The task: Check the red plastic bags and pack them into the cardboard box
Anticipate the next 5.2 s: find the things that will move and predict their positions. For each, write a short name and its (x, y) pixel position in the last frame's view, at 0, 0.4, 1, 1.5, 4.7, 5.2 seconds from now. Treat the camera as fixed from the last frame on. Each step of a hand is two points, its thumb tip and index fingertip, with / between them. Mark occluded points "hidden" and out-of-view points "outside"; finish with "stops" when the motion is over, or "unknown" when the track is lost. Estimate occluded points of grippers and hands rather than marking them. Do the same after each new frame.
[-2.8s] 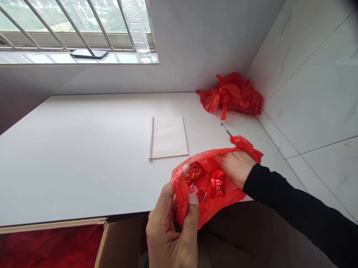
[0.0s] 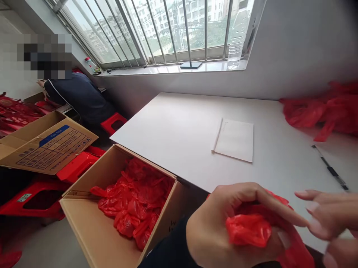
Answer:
red plastic bag of sweets: (263, 227) (261, 215) (265, 196) (249, 176) (136, 204) hidden
left hand: (301, 248)/(320, 229) (295, 219)/(311, 204) (275, 186)/(303, 163) (217, 166)/(219, 161) (146, 194)/(141, 187) unknown

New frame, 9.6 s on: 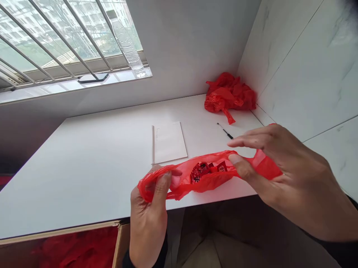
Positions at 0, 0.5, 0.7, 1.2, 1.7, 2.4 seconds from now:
red plastic bag of sweets: (207, 175) (205, 185) (203, 185) (201, 184) (201, 185) (201, 180)
left hand: (165, 174)/(170, 177) (171, 172)/(182, 165) (180, 176)/(187, 166) (174, 176)/(183, 181) (174, 175)/(183, 185) (176, 169)/(182, 186)
right hand: (240, 161)/(233, 154) (217, 183)/(208, 179) (208, 177)/(202, 169) (206, 170)/(204, 167) (203, 178)/(203, 169) (202, 177)/(204, 171)

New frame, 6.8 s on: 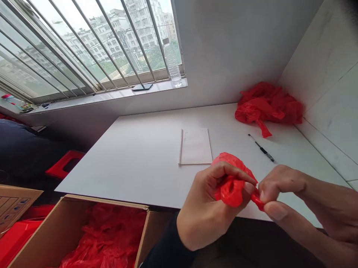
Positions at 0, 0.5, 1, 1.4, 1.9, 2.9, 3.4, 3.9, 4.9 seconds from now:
red plastic bag of sweets: (232, 179) (234, 190) (227, 188) (230, 185) (223, 187) (217, 204) (137, 252) outside hidden
left hand: (259, 188)/(258, 191) (224, 182)/(240, 179) (217, 178)/(224, 170) (218, 181)/(228, 163) (181, 193)/(187, 186) (202, 196)/(201, 185) (117, 235)/(128, 223) outside unknown

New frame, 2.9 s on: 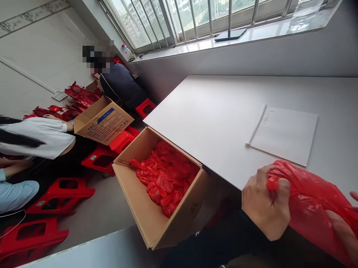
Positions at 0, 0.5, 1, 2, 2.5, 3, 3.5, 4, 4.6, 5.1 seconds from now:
red plastic bag of sweets: (310, 205) (201, 184) (165, 200) hidden hidden hidden hidden hidden hidden hidden
left hand: (288, 183)/(281, 170) (189, 164)/(193, 160) (166, 198)/(163, 188) unknown

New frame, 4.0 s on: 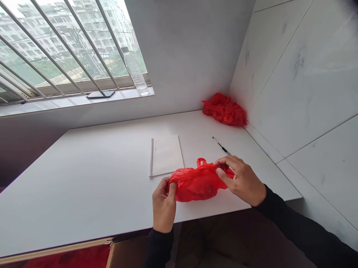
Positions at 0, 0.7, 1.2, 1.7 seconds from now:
red plastic bag of sweets: (197, 183) (196, 190) (196, 198) (190, 202)
left hand: (178, 180)/(180, 176) (175, 186)/(171, 181) (165, 210)/(164, 205) (166, 207)/(148, 208)
right hand: (218, 170)/(214, 169) (223, 171)/(223, 172) (245, 179)/(236, 165) (238, 260)/(217, 243)

